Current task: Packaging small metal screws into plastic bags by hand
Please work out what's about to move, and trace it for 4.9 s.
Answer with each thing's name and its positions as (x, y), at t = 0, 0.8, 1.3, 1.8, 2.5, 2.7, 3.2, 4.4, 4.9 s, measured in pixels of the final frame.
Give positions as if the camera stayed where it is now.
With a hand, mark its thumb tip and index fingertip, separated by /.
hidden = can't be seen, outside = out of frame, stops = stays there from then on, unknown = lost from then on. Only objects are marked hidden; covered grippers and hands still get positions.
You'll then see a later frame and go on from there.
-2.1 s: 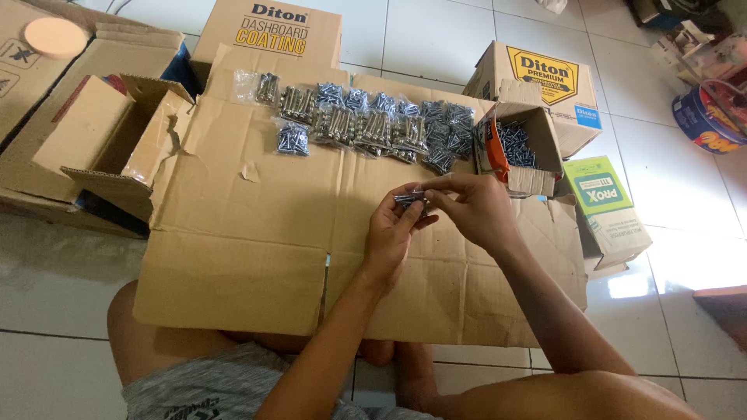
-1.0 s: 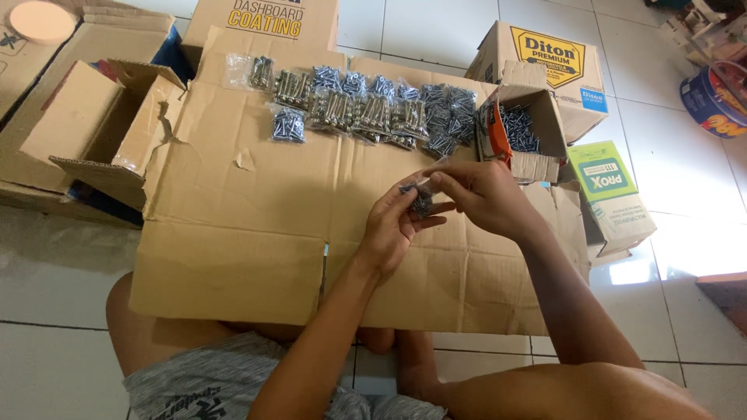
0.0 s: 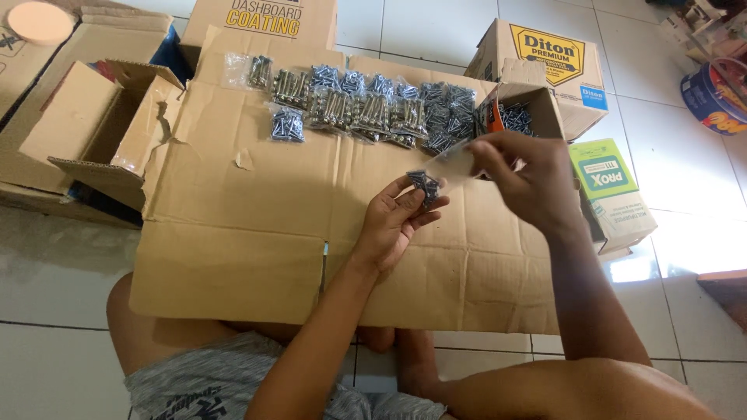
small clear plastic bag of screws: (430, 182) (425, 177) (440, 192) (440, 189) (434, 187) (435, 189) (443, 193) (431, 197) (429, 196)
left hand: (421, 192)/(422, 175) (416, 190)/(418, 169) (432, 204)/(433, 178) (433, 203)/(425, 170) (428, 206)/(419, 173) (430, 205)/(423, 172) (442, 212)/(432, 179) (440, 207)/(434, 184) (436, 204)/(428, 180)
right hand: (473, 142)/(465, 148) (507, 143)/(510, 136) (509, 137)/(509, 128) (535, 107)/(526, 98) (484, 134)/(490, 116) (489, 154)/(492, 142) (494, 168)/(489, 164) (443, 186)/(442, 180) (446, 184)/(441, 174)

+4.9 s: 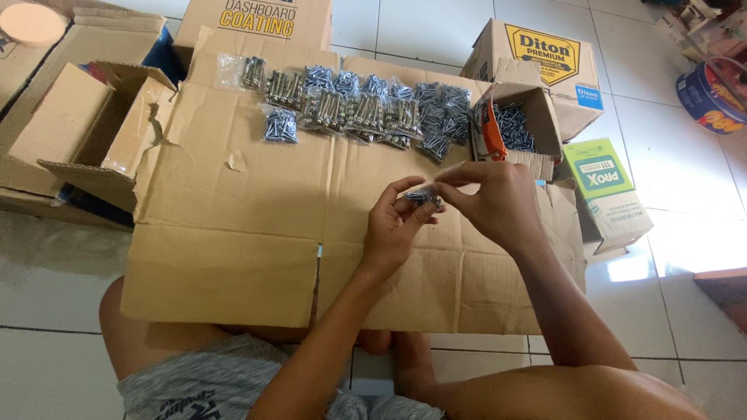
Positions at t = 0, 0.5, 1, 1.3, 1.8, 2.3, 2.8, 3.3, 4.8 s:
small clear plastic bag of screws: (424, 197) (427, 197) (426, 199) (424, 198) (433, 197) (443, 193) (461, 200) (453, 198) (410, 188)
left hand: (431, 205)/(423, 180) (422, 197)/(425, 183) (419, 196)/(428, 184) (415, 194)/(426, 184) (409, 195)/(410, 181) (34, 318)/(42, 313) outside (31, 318)/(65, 314) unknown
right hand: (440, 185)/(435, 175) (436, 183)/(433, 174) (440, 177)/(432, 175) (448, 168)/(437, 171) (448, 186)/(444, 176) (462, 181)/(454, 179) (476, 189)/(469, 188) (466, 185)/(459, 183) (424, 170)/(401, 165)

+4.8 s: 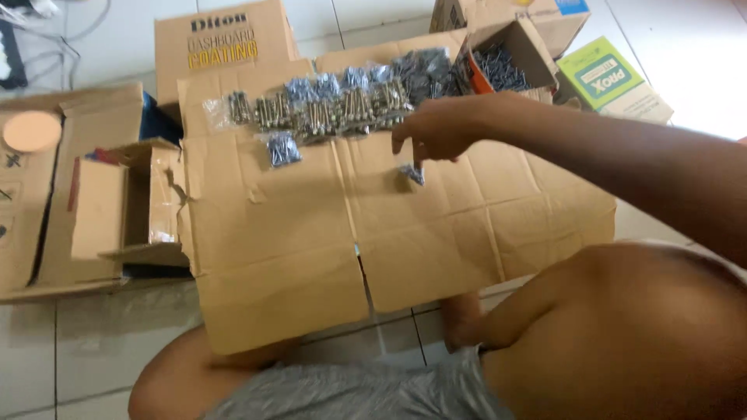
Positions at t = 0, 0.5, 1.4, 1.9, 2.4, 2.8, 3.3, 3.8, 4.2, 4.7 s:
small clear plastic bag of screws: (413, 170) (412, 152) (410, 150) (421, 133) (429, 134) (423, 139) (442, 134) (428, 138) (439, 134) (444, 144)
right hand: (421, 150)/(398, 151) (408, 137)/(415, 143) (421, 143)/(417, 141) (421, 134)/(424, 127) (422, 127)/(425, 124) (422, 125)/(422, 127) (449, 118)/(452, 118) (503, 77)/(505, 65) (480, 75)/(479, 64) (487, 72)/(486, 73)

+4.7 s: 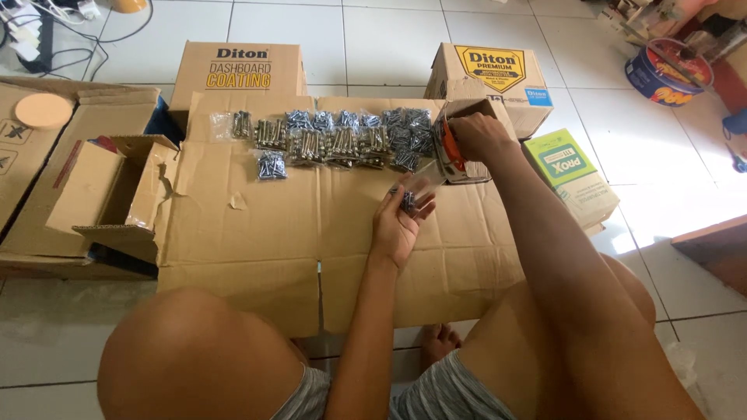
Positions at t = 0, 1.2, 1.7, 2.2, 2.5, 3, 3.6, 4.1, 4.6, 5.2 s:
small clear plastic bag of screws: (414, 195) (410, 188) (407, 188) (404, 198) (405, 202) (413, 177) (406, 166) (424, 175) (420, 176) (424, 184)
left hand: (398, 187)/(408, 176) (421, 197)/(408, 175) (408, 202)/(404, 175) (391, 192)/(403, 180) (392, 191)/(403, 182) (404, 186)/(405, 174) (403, 183)/(395, 165) (421, 193)/(409, 169) (424, 200)/(407, 168) (429, 203)/(413, 174)
right hand: (461, 142)/(461, 143) (455, 143)/(444, 137) (438, 152)/(422, 155) (413, 214)/(413, 200) (413, 212)/(407, 207) (429, 162)/(422, 164) (459, 149)/(459, 134) (461, 143)/(459, 140) (458, 140)/(464, 139) (458, 152)/(452, 142)

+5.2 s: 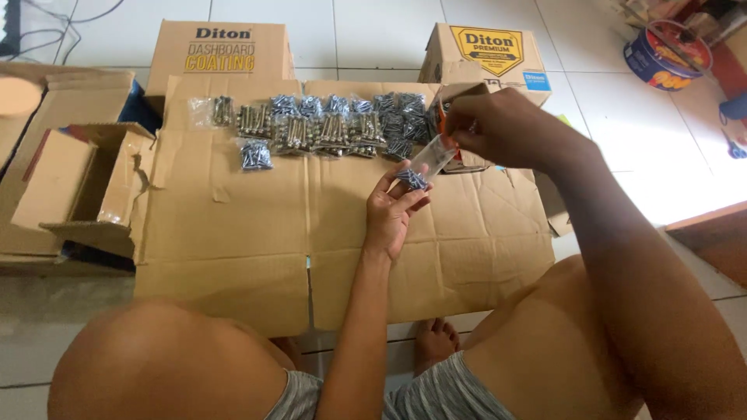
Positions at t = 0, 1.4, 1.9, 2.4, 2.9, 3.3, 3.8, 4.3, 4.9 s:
small clear plastic bag of screws: (418, 171) (403, 165) (402, 163) (398, 169) (401, 170) (349, 151) (358, 152) (369, 152) (385, 160)
left hand: (422, 192)/(406, 161) (406, 181)/(392, 148) (397, 171)/(398, 147) (394, 171)/(399, 150) (394, 174)/(399, 155) (342, 165)/(345, 146) (348, 163)/(348, 144) (363, 167)/(357, 142) (382, 179)/(374, 147)
right hand: (454, 137)/(448, 126) (435, 169)/(401, 159) (420, 172)/(398, 164) (409, 156)/(401, 159) (415, 173)/(404, 175) (478, 117)/(467, 107) (462, 136)/(468, 130) (457, 134)/(463, 128) (451, 100)/(454, 97)

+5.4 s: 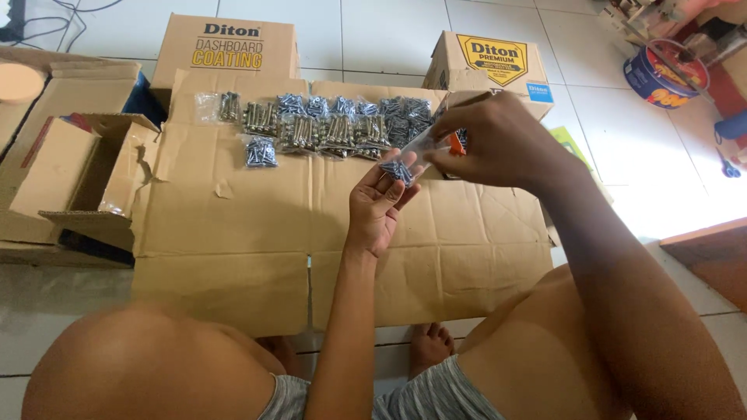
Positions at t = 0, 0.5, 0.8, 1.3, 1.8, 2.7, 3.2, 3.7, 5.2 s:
small clear plastic bag of screws: (404, 166) (402, 172) (403, 173) (401, 174) (401, 177) (397, 166) (360, 153) (376, 157) (403, 168)
left hand: (403, 184)/(395, 151) (397, 180)/(395, 152) (393, 176)/(397, 155) (392, 173)/(398, 155) (392, 173)/(398, 156) (395, 181)/(390, 152) (362, 172)/(347, 147) (382, 178)/(359, 147) (403, 193)/(390, 152)
right hand: (423, 158)/(425, 147) (430, 172)/(402, 160) (418, 179)/(393, 178) (413, 174)/(398, 169) (413, 176)/(397, 170) (414, 158)/(416, 157) (463, 149)/(466, 142) (468, 131)/(477, 126) (431, 135)/(425, 123)

